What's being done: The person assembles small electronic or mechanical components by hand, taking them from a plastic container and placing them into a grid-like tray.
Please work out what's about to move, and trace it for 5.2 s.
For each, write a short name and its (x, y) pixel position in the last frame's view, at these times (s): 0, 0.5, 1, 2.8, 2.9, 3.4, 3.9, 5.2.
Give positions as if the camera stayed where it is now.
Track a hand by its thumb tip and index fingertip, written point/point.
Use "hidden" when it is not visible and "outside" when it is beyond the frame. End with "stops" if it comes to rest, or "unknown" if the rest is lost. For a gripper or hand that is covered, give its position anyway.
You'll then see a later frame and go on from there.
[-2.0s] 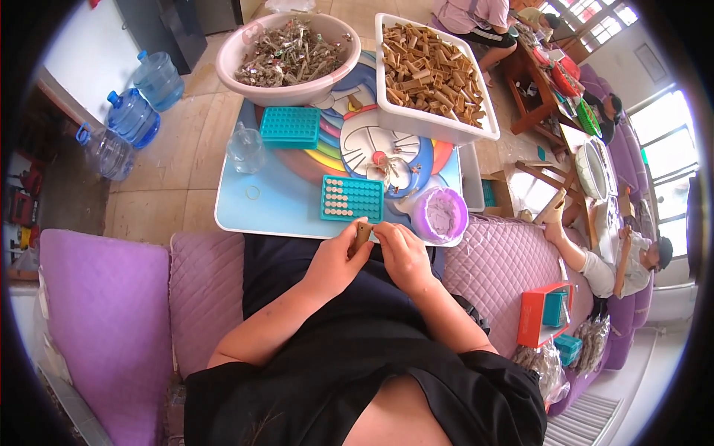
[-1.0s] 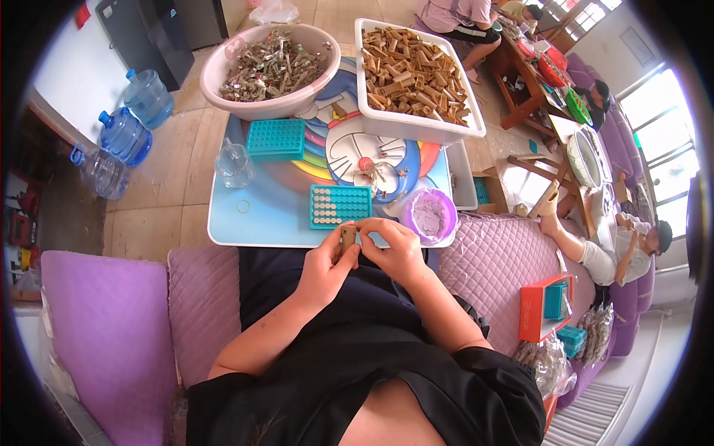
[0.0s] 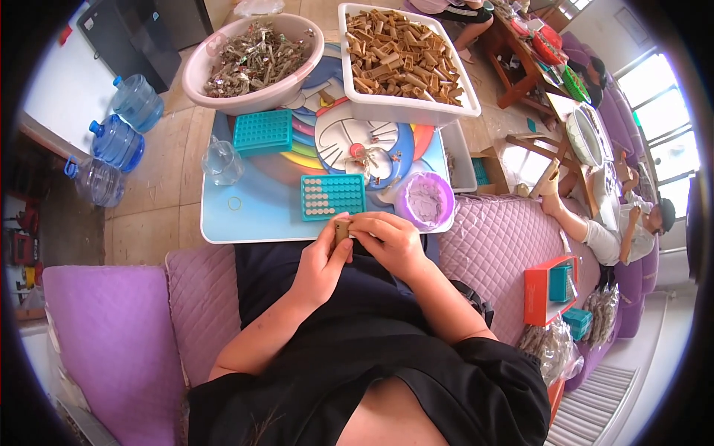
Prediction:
assembled brown cork-shaped light: (343, 232) (362, 252) (494, 164) hidden hidden hidden hidden hidden
brown plastic battery housing: hidden hidden hidden (316, 206) (318, 209) (316, 223) (317, 225) hidden
LED wire bundle with circuit board: hidden hidden (366, 165) (366, 165) (364, 165) (396, 140) (376, 135) (349, 249)
left hand: (350, 241)/(349, 218) (364, 262)/(377, 251) (343, 235)/(370, 229) (322, 217)/(317, 198) (324, 216)/(320, 199) (323, 224)/(327, 214) (324, 230)/(327, 220) (309, 202)/(312, 204)
right hand: (357, 236)/(359, 228) (372, 258)/(372, 249) (498, 176)/(493, 167) (352, 153)/(360, 157) (358, 150)/(372, 149) (403, 128)/(404, 129) (392, 123)/(393, 126) (352, 250)/(351, 246)

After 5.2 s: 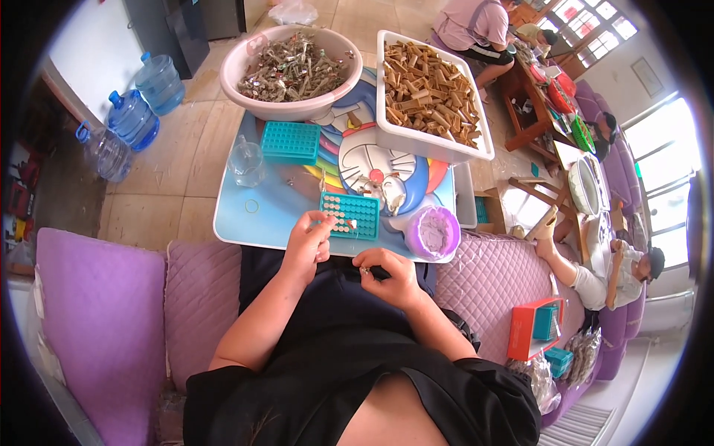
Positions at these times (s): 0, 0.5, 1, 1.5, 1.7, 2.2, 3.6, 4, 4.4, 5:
brown plastic battery housing: hidden hidden (335, 242) (334, 243) (331, 242) (328, 241) (349, 233) (355, 242) (362, 244) (349, 237)
LED wire bundle with circuit board: (363, 268) (380, 266) (362, 271) (364, 244) (362, 263) (364, 245) (373, 277) (348, 272) (346, 270) (356, 272)
left hand: (331, 218)/(332, 220) (323, 217)/(331, 223) (357, 237)/(360, 239) (360, 240)/(362, 235) (357, 240)/(357, 234) (356, 240)/(355, 235) (347, 236)/(355, 213) (355, 252)/(360, 227) (356, 244)/(371, 230) (336, 228)/(346, 216)
right hand: (365, 269)/(366, 265) (372, 270)/(376, 267) (362, 254)/(368, 238) (369, 243)/(366, 243) (366, 245)/(362, 247) (365, 246)/(368, 244) (369, 243)/(372, 242) (363, 250)/(370, 246) (358, 257)/(358, 234) (358, 253)/(362, 227)

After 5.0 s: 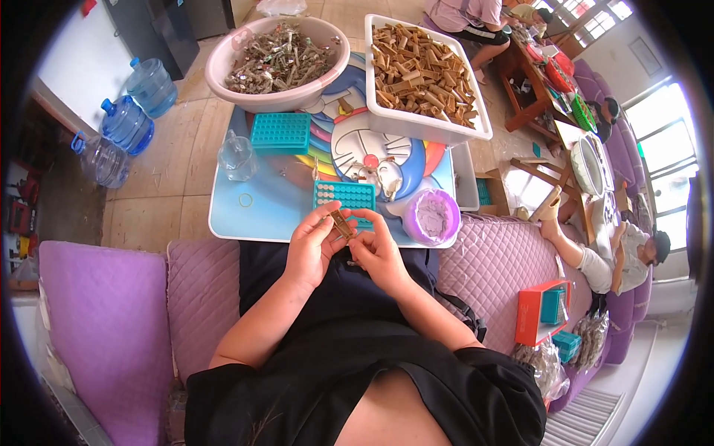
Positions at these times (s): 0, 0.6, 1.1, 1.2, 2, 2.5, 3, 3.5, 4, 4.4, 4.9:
brown plastic battery housing: (343, 225) (316, 214) (314, 214) (315, 213) (334, 227) (339, 232) (320, 226) (324, 224) (334, 221) stops
LED wire bundle with circuit board: (353, 261) (342, 240) (326, 245) (324, 245) (338, 251) (336, 256) (328, 254) (333, 251) (339, 251) stops
left hand: (329, 217)/(339, 204) (308, 210)/(311, 201) (301, 207)/(306, 198) (302, 207)/(307, 198) (327, 214)/(334, 205) (332, 218)/(338, 209) (313, 214)/(319, 205) (316, 212)/(323, 205) (333, 220)/(337, 207) stops
right hand: (353, 242)/(356, 215) (352, 221)/(353, 212) (341, 219)/(342, 212) (341, 218)/(341, 213) (342, 218)/(342, 211) (343, 221)/(341, 211) (342, 209)/(348, 201) (348, 214)/(350, 209) (343, 218)/(345, 209) (341, 219)/(340, 212) (341, 215)/(344, 206)

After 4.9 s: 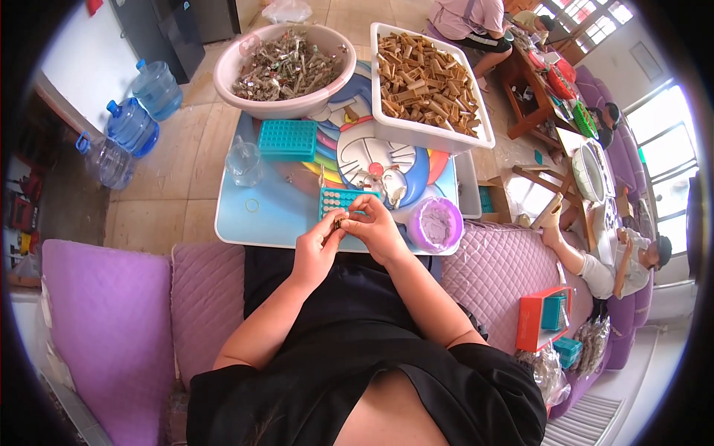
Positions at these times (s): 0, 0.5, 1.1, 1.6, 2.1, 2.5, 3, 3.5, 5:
brown plastic battery housing: (336, 225) (337, 227) (340, 224) (343, 225) (347, 226) (348, 224) (343, 228) (340, 233) (357, 244)
LED wire bundle with circuit board: (343, 254) (345, 255) (341, 258) (347, 255) (351, 260) (347, 257) hidden hidden (372, 283)
brown plastic half-shell cover: hidden hidden (413, 100) (355, 216) (358, 218) (349, 220) (344, 225) (340, 230) (358, 242)
left hand: (341, 230)/(342, 210) (326, 222)/(337, 211) (328, 219)/(339, 208) (332, 221)/(343, 210) (336, 222)/(347, 211) (339, 224)/(346, 212) (350, 232)/(354, 216) (348, 240)/(348, 220) (362, 253)/(363, 235)
right hand: (346, 222)/(349, 213) (355, 195)/(356, 182) (410, 105)/(414, 102) (360, 214)/(354, 208) (361, 231)/(362, 214) (355, 235)/(359, 218) (349, 241)/(352, 226) (348, 248)/(349, 227) (354, 252)/(351, 224)

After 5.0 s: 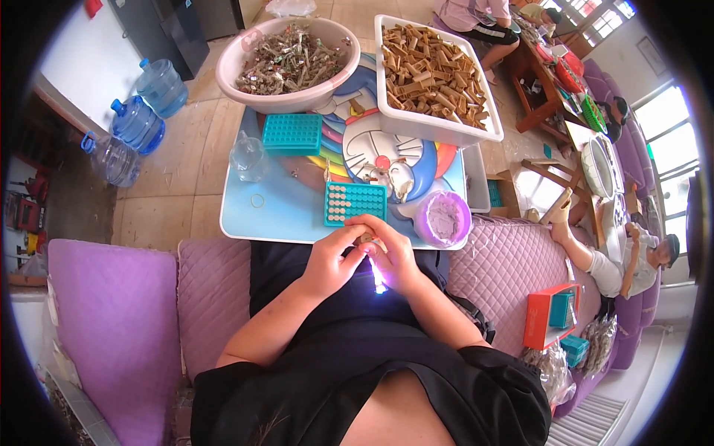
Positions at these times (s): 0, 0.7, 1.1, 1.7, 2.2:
brown plastic battery housing: (364, 240) (347, 251) (344, 248) (344, 238) (346, 236)
LED wire bundle with circuit board: (378, 279) (372, 272) (362, 267) (365, 259) (365, 256)
brown plastic half-shell cover: (365, 237) (347, 249) (344, 246) (345, 236) (346, 234)
left hand: (369, 249)/(370, 231) (305, 262)/(300, 252) (220, 372)/(214, 361) (217, 380)/(211, 369) (222, 378)/(216, 368)
right hand: (360, 247)/(357, 219) (349, 246)/(338, 248) (336, 242)/(332, 250) (341, 232)/(337, 240) (342, 229)/(336, 238)

